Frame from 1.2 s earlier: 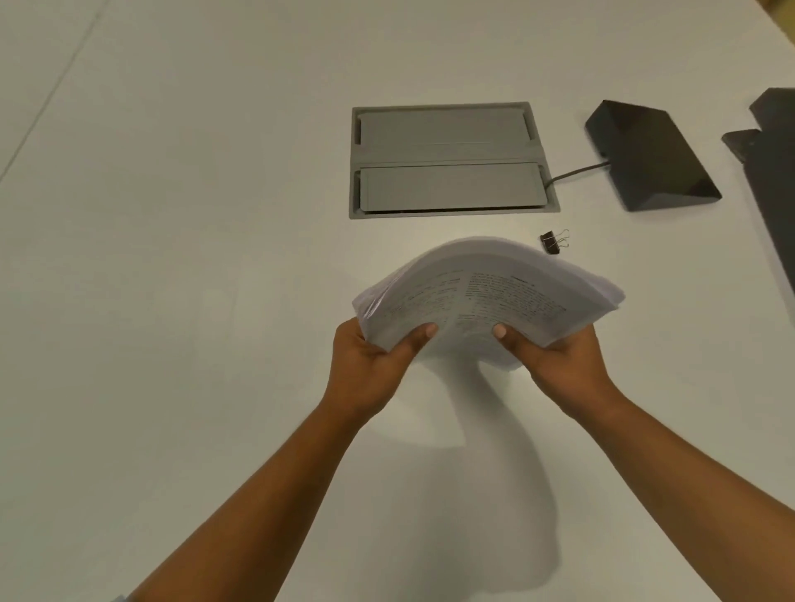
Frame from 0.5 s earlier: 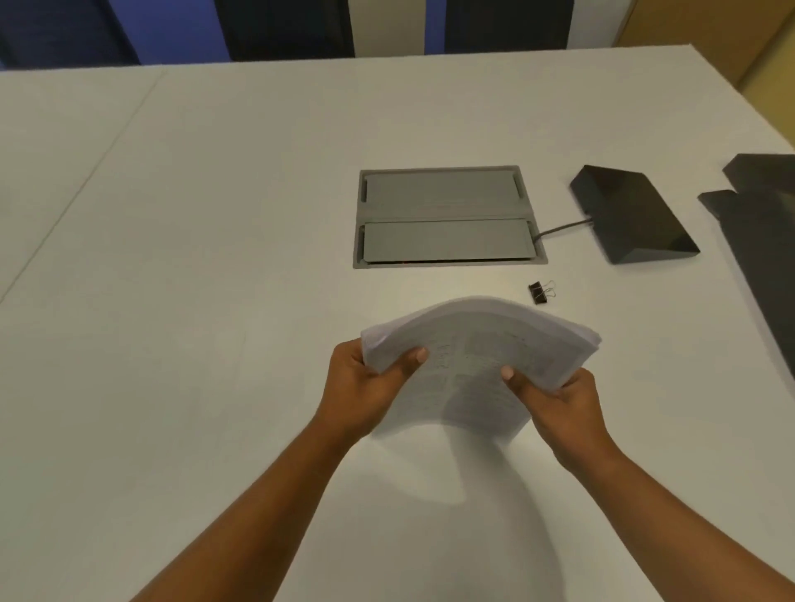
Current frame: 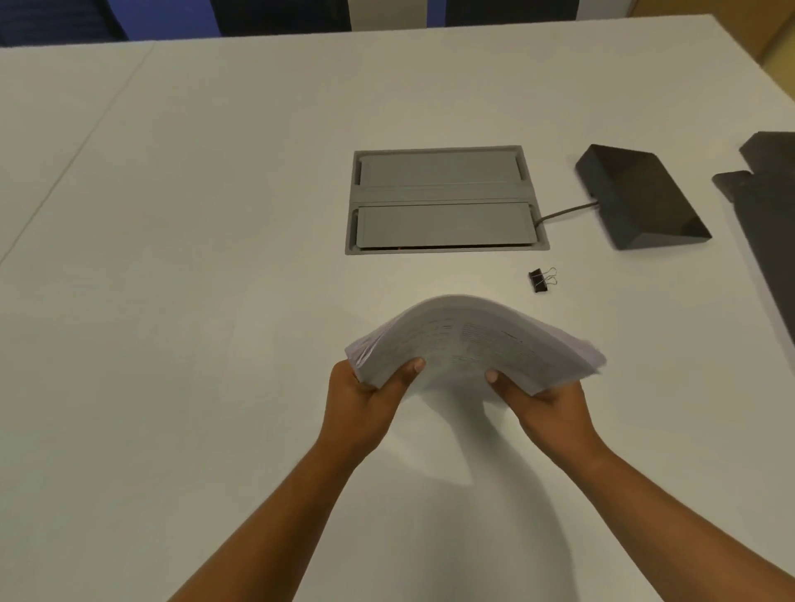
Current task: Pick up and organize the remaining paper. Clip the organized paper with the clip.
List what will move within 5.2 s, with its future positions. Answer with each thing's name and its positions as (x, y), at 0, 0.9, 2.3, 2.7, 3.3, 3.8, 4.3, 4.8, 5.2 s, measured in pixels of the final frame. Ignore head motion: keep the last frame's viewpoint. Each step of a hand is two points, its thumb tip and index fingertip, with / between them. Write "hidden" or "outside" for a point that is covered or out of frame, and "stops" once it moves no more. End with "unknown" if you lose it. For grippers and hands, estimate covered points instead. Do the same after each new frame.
stack of printed paper: (466, 344) (438, 391) (433, 395) stops
black binder clip: (539, 281) (539, 281) (449, 293) (437, 313) (444, 329) (455, 347) (437, 315) (422, 294) (419, 301)
left hand: (417, 355)/(411, 319) (394, 312)/(397, 301) (398, 321)/(403, 308) stops
right hand: (492, 368)/(505, 334) (474, 395)/(483, 399) (451, 305)/(451, 291) (440, 328)/(437, 312) (454, 312)/(465, 325) (456, 344)/(463, 340) (444, 317)/(445, 306) (433, 301)/(433, 285) (429, 294)/(427, 288)

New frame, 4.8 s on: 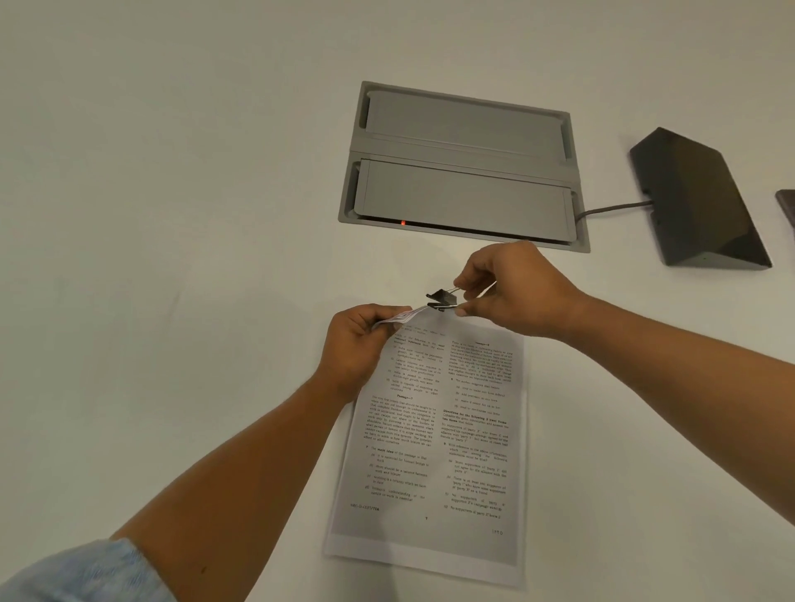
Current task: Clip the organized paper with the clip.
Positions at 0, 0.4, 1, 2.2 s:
stack of printed paper: (434, 432) (435, 434) (437, 427) (435, 361)
black binder clip: (442, 299) (433, 304) (421, 300) (399, 248)
left hand: (401, 322)/(412, 310) (401, 320)/(412, 308) (397, 322)/(405, 314) (380, 327)/(354, 290)
right hand: (456, 310)/(456, 287) (448, 296)/(446, 287) (487, 282)/(491, 281) (500, 332)/(510, 325)

